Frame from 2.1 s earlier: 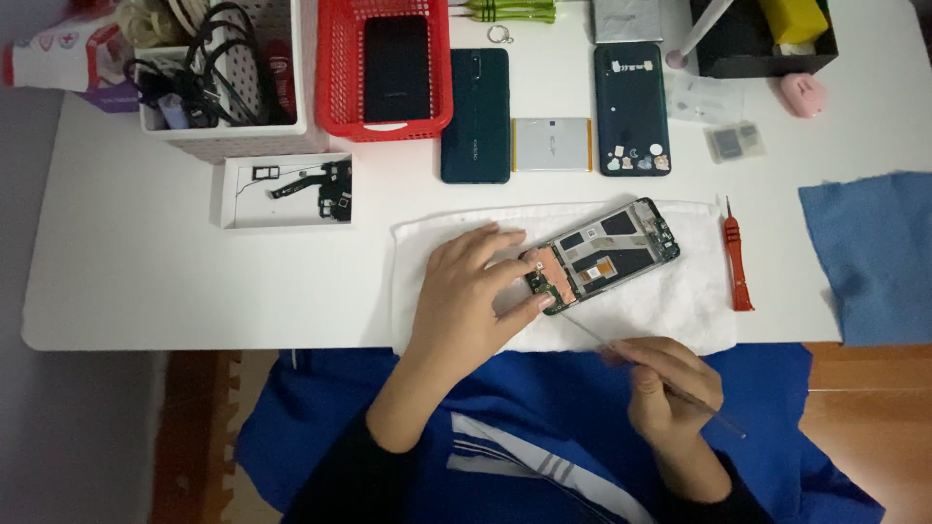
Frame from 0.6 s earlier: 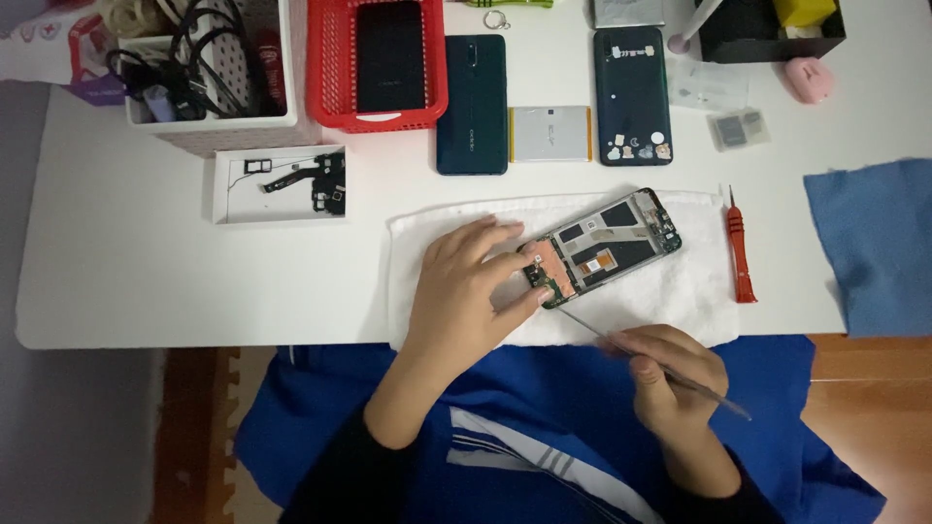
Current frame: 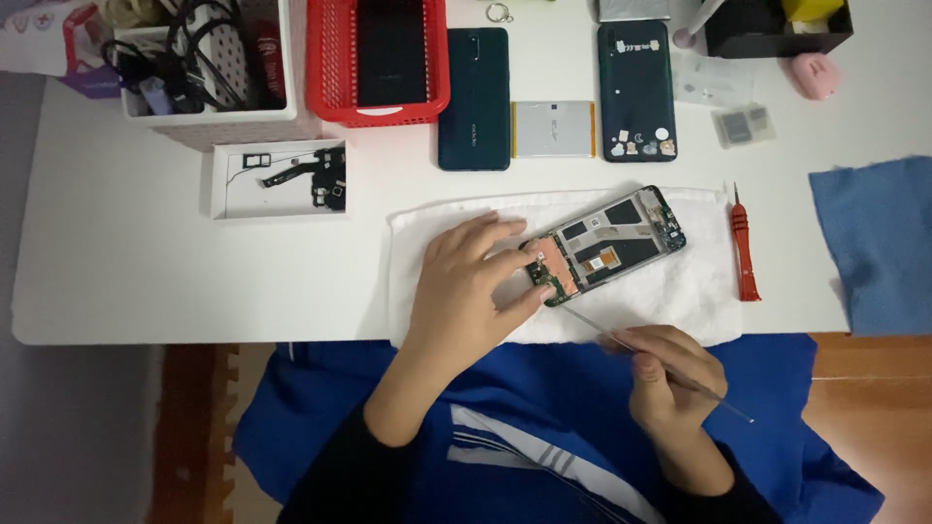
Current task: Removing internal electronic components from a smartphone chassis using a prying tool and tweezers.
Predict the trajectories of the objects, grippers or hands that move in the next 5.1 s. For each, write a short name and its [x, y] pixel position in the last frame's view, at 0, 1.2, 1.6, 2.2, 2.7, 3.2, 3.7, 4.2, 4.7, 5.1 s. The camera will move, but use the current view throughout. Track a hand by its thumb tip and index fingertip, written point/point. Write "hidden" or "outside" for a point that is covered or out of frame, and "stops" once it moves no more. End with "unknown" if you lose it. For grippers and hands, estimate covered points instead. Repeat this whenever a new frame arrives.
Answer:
metal tweezers: [658, 364] [662, 361] [659, 362] [656, 357] [622, 384] [593, 396] [618, 397] [621, 398] [597, 397] [598, 393]
left hand: [548, 288]/[538, 254] [549, 287]/[537, 255] [549, 287]/[538, 254] [546, 286]/[539, 252] [537, 281]/[541, 249] [548, 317]/[543, 234] [550, 313]/[535, 236] stops
right hand: [637, 351]/[618, 336] [645, 352]/[624, 334] [640, 356]/[620, 338] [649, 361]/[636, 336] [589, 382]/[604, 342] [559, 383]/[574, 353] [580, 365]/[592, 345] [583, 368]/[590, 343] [559, 364]/[572, 347] [561, 369]/[572, 348]

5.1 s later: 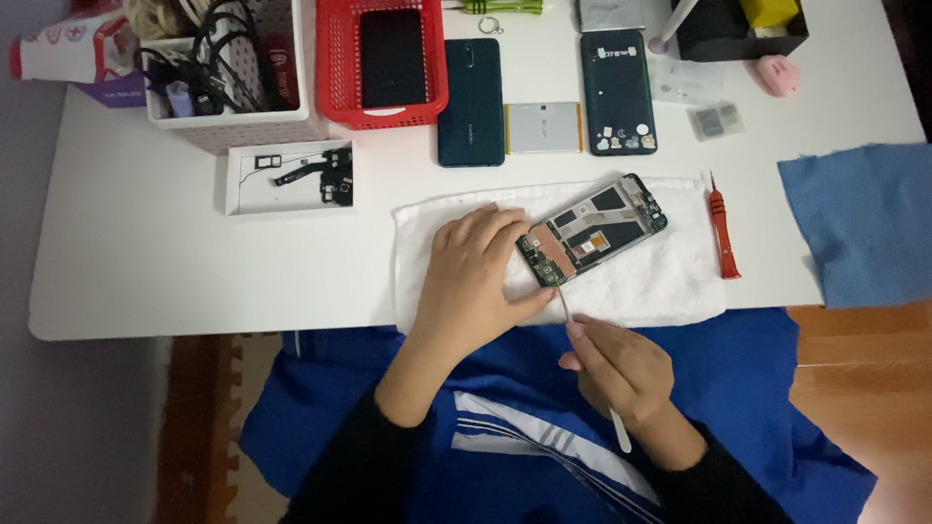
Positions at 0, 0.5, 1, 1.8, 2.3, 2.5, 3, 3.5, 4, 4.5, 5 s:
metal tweezers: [593, 368] [606, 369] [605, 374] [506, 349] [489, 360] [522, 396] [785, 288] [723, 304] [724, 311] [766, 273] [756, 296]
open smartphone chassis: [591, 231] [591, 231] [591, 231] [591, 231] [591, 231] [591, 231] [591, 231] [585, 235] [570, 256] stops
green circuit board with copper shield: [546, 255] [545, 257] [543, 257] [452, 244] [445, 246] stops
left hand: [547, 296]/[529, 227] [545, 299]/[529, 224] [538, 302]/[522, 214] [413, 280]/[408, 268] [407, 280]/[407, 266] [405, 280]/[402, 268] [544, 285]/[536, 220] [610, 270]/[616, 198] [600, 297]/[605, 215] stops
right hand: [557, 349]/[567, 327] [571, 351]/[582, 326] [571, 358]/[577, 329] [475, 329]/[475, 313] [461, 343]/[463, 329] [494, 403]/[500, 369] [776, 273]/[765, 260] [700, 292]/[718, 268] [681, 304]/[699, 300] [722, 261]/[729, 263] [698, 274]/[708, 277]

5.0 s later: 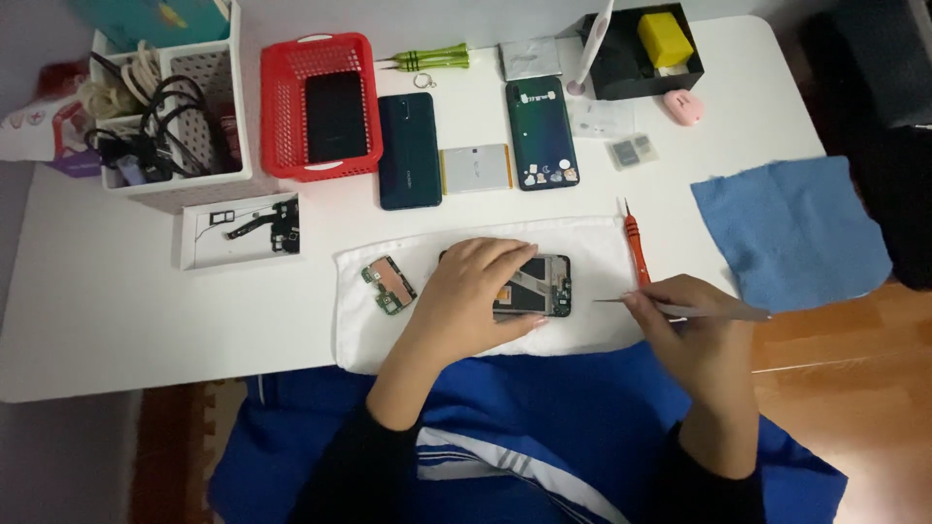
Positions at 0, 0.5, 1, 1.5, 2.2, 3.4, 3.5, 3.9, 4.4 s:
metal tweezers: [681, 309] [736, 336] [674, 326] [659, 315] [665, 321] [673, 323] [673, 326] [666, 336] [656, 357]
right hand: [629, 292]/[639, 294] [670, 296]/[678, 321] [628, 316]/[630, 311] [634, 310]/[623, 314] [622, 311]/[615, 315] [634, 314]/[625, 320] [631, 314]/[620, 321] [621, 318]/[613, 320] [603, 323]/[600, 325]

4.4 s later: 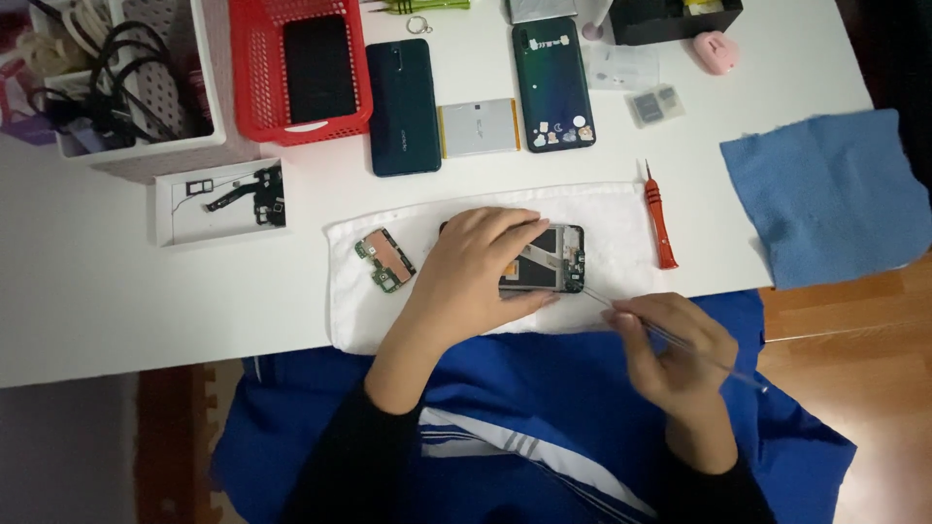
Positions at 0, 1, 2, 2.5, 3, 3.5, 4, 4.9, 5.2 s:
metal tweezers: [676, 339] [598, 385] [610, 386] [623, 381] [605, 385] [668, 327] [627, 380] [639, 373] [642, 374]
right hand: [618, 301]/[614, 304] [581, 363]/[574, 339] [594, 351]/[586, 343] [594, 337]/[594, 331] [585, 340]/[584, 335] [613, 301]/[605, 292] [596, 327]/[597, 322] [594, 311]/[607, 311] [592, 317]/[602, 310]

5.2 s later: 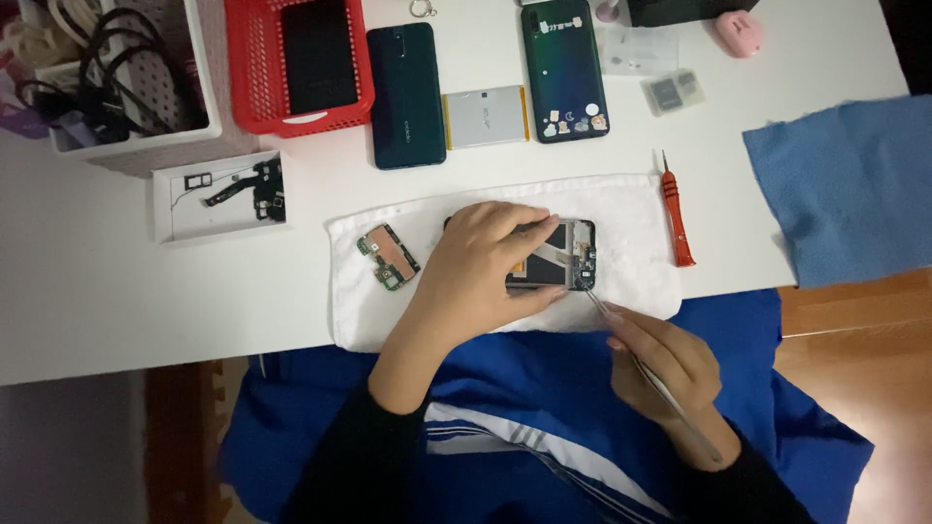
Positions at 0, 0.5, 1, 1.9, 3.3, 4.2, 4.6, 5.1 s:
metal tweezers: [652, 376] [653, 371] [649, 364] [711, 303] [696, 327] [680, 342] [658, 304] [623, 296]
right hand: [600, 316]/[611, 309] [607, 315]/[613, 311] [604, 316]/[601, 306] [651, 278]/[632, 278] [643, 298]/[629, 303] [635, 311]/[619, 302] [628, 299]/[611, 273] [622, 287]/[586, 269]

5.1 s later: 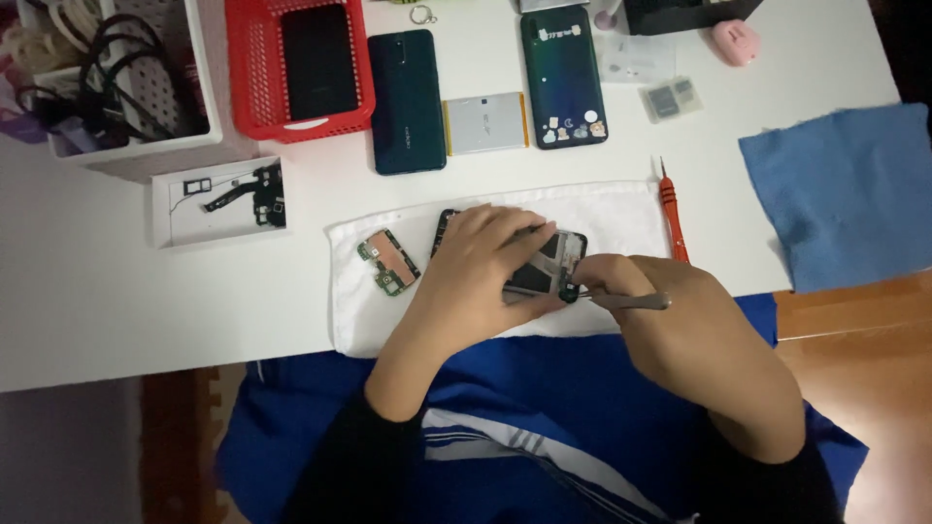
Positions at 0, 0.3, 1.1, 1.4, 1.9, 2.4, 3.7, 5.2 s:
metal tweezers: [623, 301] [643, 307] [710, 311] [725, 240] [647, 171] [639, 166] [636, 166] [626, 170]
right hand: [622, 292]/[587, 275] [619, 296]/[606, 297] [666, 297]/[656, 291] [684, 239]/[669, 245] [623, 184]/[610, 224] [617, 179]/[614, 218] [610, 180]/[612, 219] [604, 180]/[600, 217]

